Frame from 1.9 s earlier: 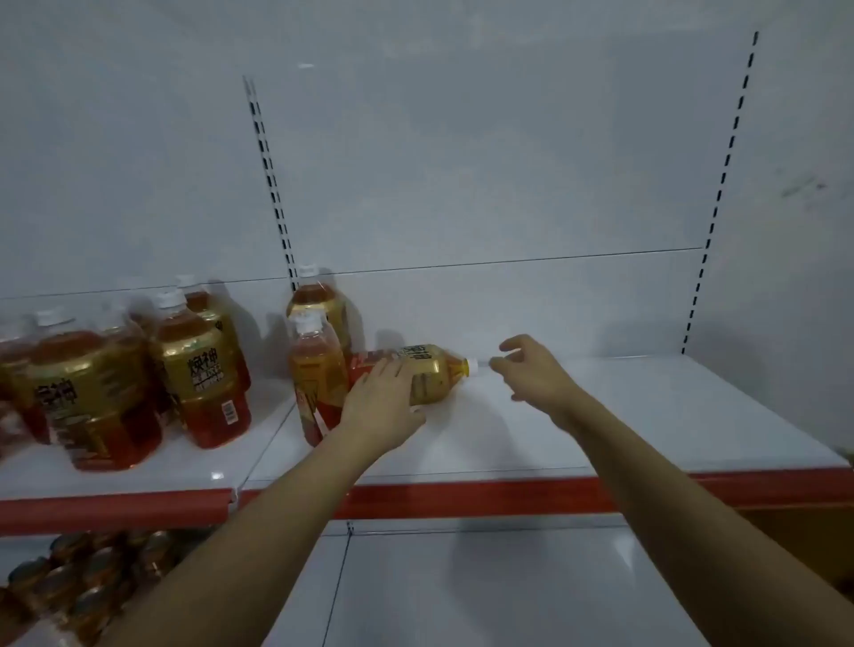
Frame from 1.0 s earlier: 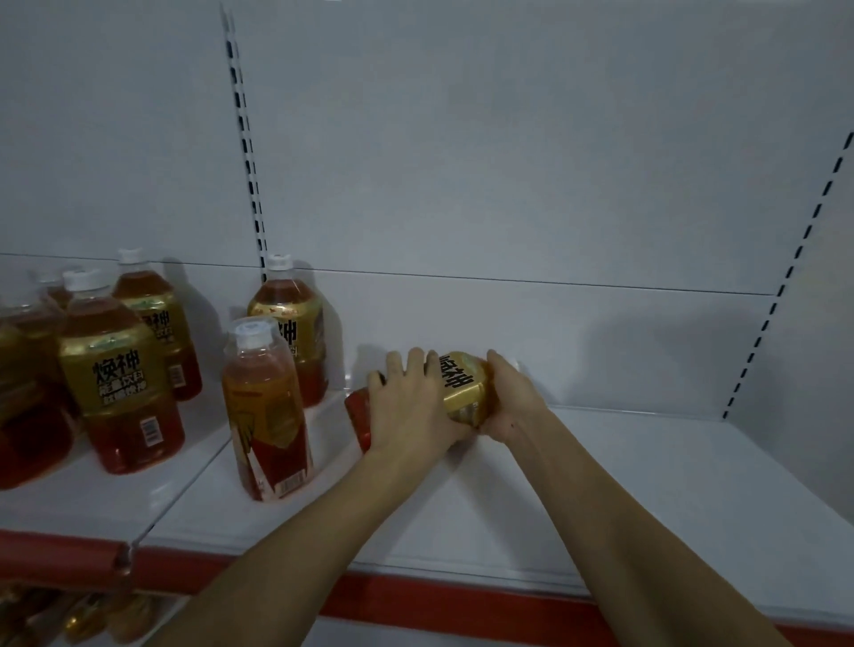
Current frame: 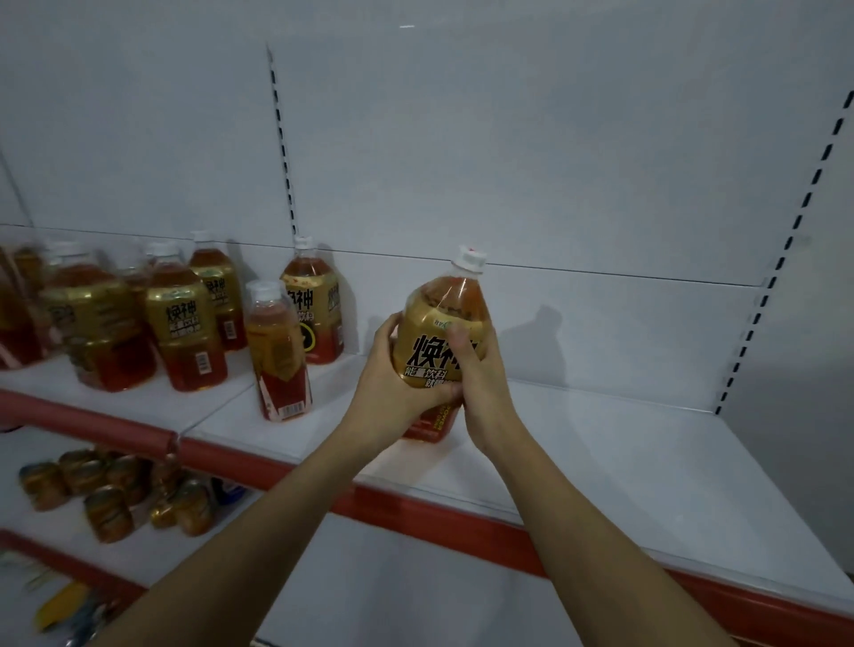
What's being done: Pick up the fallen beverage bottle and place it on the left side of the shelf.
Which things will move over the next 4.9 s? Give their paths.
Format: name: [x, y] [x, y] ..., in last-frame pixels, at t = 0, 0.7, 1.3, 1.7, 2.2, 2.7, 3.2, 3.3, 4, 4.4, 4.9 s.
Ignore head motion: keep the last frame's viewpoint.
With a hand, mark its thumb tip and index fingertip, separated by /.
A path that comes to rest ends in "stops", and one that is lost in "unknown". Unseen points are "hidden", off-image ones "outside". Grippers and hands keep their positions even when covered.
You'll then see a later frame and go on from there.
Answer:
large gold-label energy drink bottle: [438, 350] outside outside outside outside outside outside outside outside outside outside
left hand: [466, 389]/[419, 318] outside outside outside outside outside outside outside outside outside outside
right hand: [438, 321]/[445, 318] outside outside outside outside outside outside outside outside outside outside

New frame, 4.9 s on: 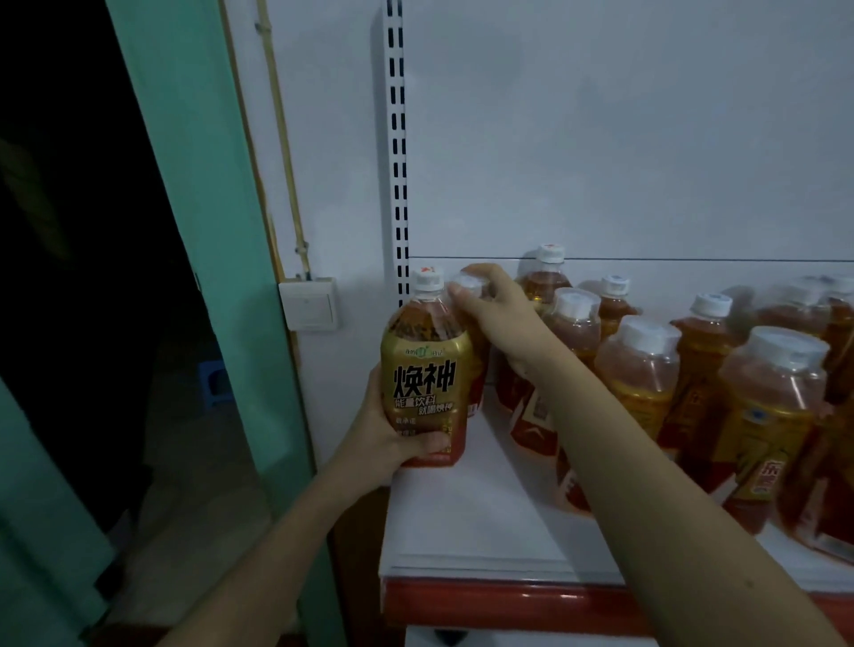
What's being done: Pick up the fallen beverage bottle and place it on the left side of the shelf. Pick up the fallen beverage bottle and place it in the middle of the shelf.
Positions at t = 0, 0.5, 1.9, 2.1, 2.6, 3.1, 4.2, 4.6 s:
large gold-label energy drink bottle: [426, 374] [422, 351] [443, 307] stops
large gold-label energy drink bottle: outside outside outside outside outside [760, 440] [800, 396] [799, 405]
slim amber bottle with clear cap: [471, 347] [481, 380] [507, 375] stops
left hand: [454, 449]/[409, 365] [442, 415]/[407, 347] [582, 318]/[575, 268] [754, 297]/[788, 265] outside outside outside outside
right hand: [450, 286]/[459, 273] [479, 298]/[462, 290] [802, 224]/[760, 223] outside outside outside outside outside

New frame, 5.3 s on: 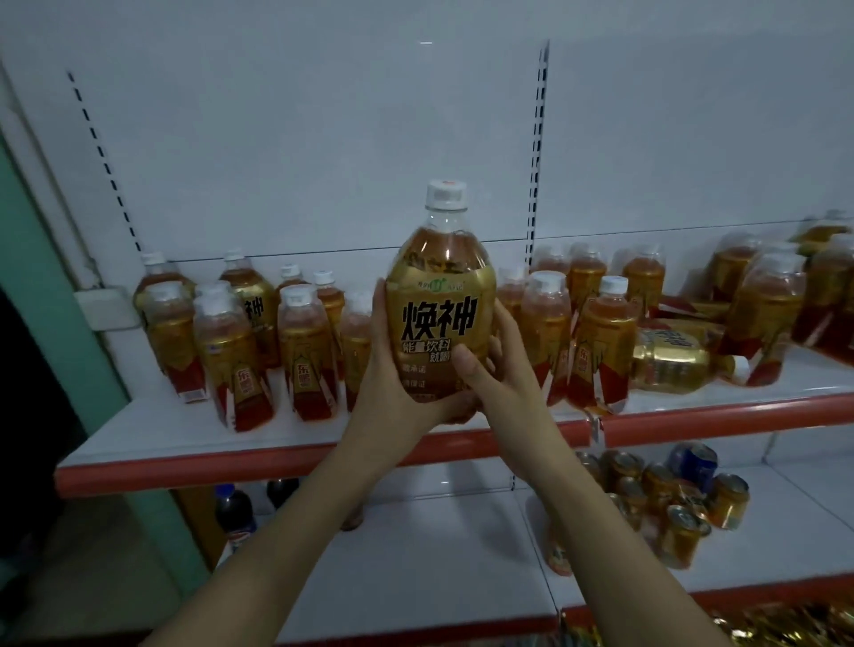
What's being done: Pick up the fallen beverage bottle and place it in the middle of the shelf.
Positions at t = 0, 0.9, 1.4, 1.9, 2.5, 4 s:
large gold-label energy drink bottle: [440, 310] [54, 380] [96, 358] [131, 353] [113, 352] [114, 351]
slim amber bottle with clear cap: [232, 363] [232, 363] [232, 363] [232, 363] [232, 363] [319, 350]
slim amber bottle with clear cap: [358, 347] [358, 347] [358, 347] [358, 347] [358, 347] [456, 341]
left hand: [477, 396]/[384, 281] [80, 472]/outside [106, 418]/[51, 339] [144, 408]/[106, 342] [114, 395]/[68, 341] [340, 384]/[309, 340]
right hand: [453, 352]/[476, 292] outside/[67, 373] [67, 383]/[122, 348] [107, 374]/[165, 336] [118, 369]/[137, 354] [423, 350]/[478, 297]

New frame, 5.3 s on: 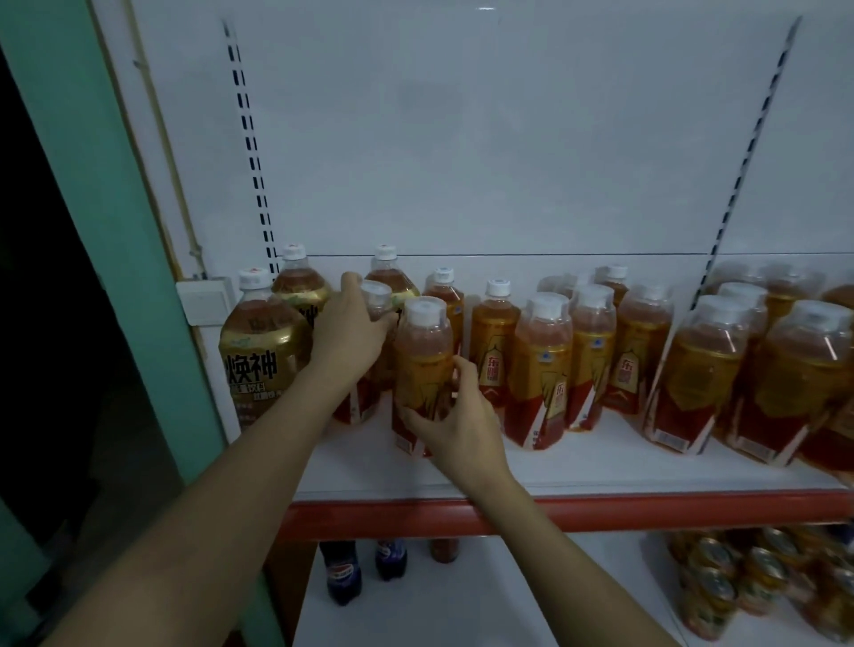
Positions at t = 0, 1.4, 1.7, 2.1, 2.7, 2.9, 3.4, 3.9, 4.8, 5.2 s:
large gold-label energy drink bottle: [264, 358] [264, 358] [264, 358] [264, 358] [264, 358] [264, 358] [278, 358] [289, 323] stops
large gold-label energy drink bottle: [391, 283] [391, 283] [388, 316] [399, 317] [387, 281] [400, 276] [377, 388] [314, 390] [272, 390] [272, 390]
slim amber bottle with clear cap: [366, 354] [479, 376] stops
slim amber bottle with clear cap: [423, 376] [541, 360] stops
left hand: [393, 310]/[359, 278] [423, 356]/[389, 323] [401, 352]/[383, 342] [404, 327]/[350, 274] [412, 290]/[337, 236] [356, 258]/[303, 207] [322, 398]/[219, 331] [241, 371]/[233, 337] [299, 449]/[278, 409] [668, 536]/[659, 508]
right hand: [397, 410]/[443, 356] [502, 396]/[498, 375] [372, 295]/[386, 259] [368, 263]/[390, 233] [338, 204]/[367, 195] [378, 134]/[398, 152] [351, 282]/[368, 281] [273, 289]/[298, 291] [365, 365]/[369, 363] [755, 503]/[768, 563]

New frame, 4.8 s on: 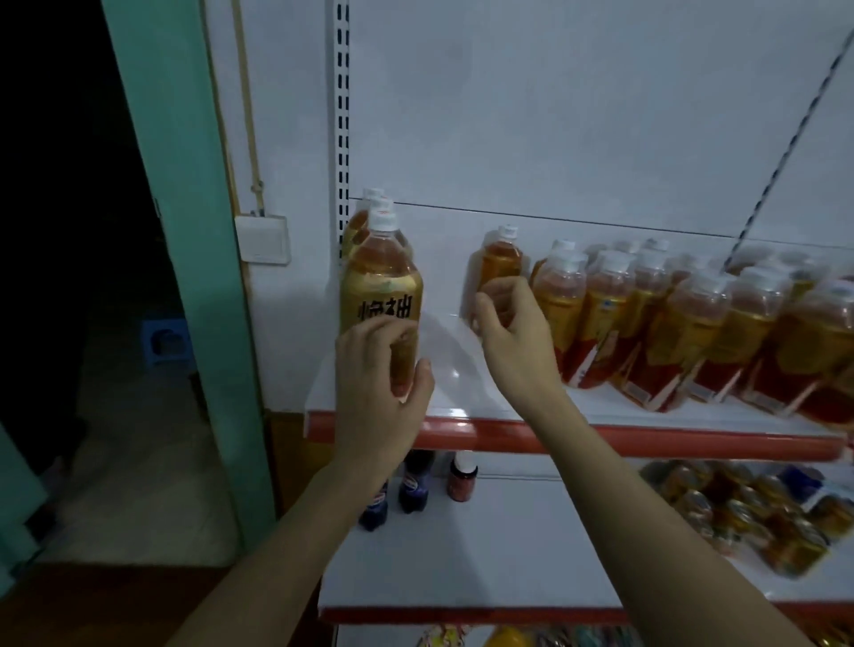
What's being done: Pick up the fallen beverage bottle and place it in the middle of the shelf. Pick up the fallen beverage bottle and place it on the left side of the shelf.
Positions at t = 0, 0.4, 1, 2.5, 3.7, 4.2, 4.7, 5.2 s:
left hand: [424, 358]/[405, 323] [739, 438]/[730, 419] outside outside outside outside outside outside
right hand: [481, 293]/[478, 293] [814, 412]/[814, 459] outside outside outside outside outside outside

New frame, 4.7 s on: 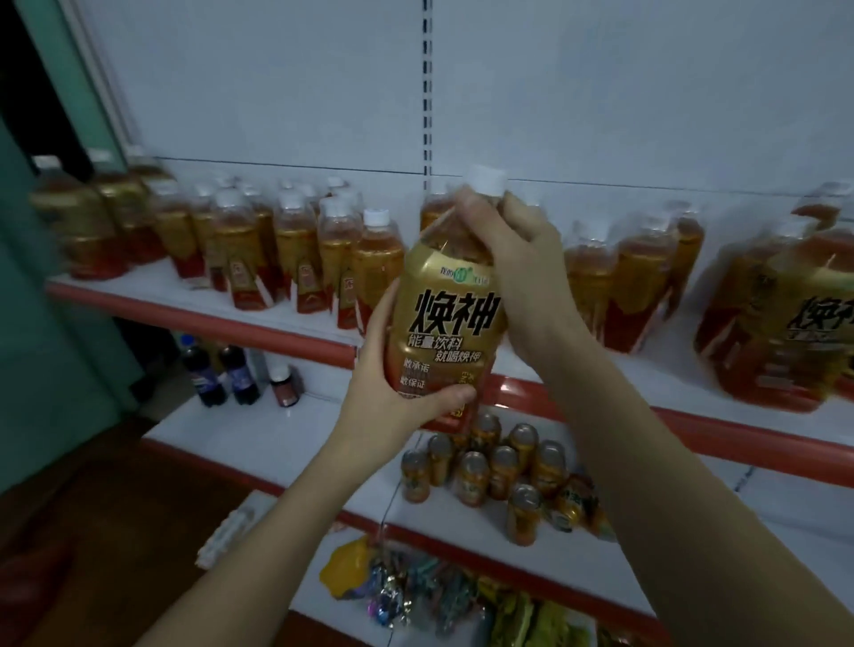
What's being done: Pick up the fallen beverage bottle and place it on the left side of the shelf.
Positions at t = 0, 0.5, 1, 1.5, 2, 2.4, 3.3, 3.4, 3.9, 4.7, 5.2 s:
large gold-label energy drink bottle: [447, 313] [128, 382] outside outside [4, 101] [74, 132] [130, 184] [118, 180] [118, 189] hidden hidden
left hand: [481, 394]/[413, 286] [219, 451]/[134, 347] outside [22, 313]/outside [62, 136]/[52, 77] [117, 141]/[135, 123] [167, 180]/[187, 175] [163, 172]/[175, 171] [139, 117]/[142, 124] [273, 318]/[260, 327] [611, 438]/[598, 443]
right hand: [458, 197]/[449, 227] [143, 273]/[162, 277] outside outside [24, 37]/[41, 58] [103, 84]/[126, 103] [171, 165]/[191, 160] [162, 154]/[185, 146] [147, 101]/[175, 120] [324, 335]/[286, 395] [661, 504]/[654, 546]

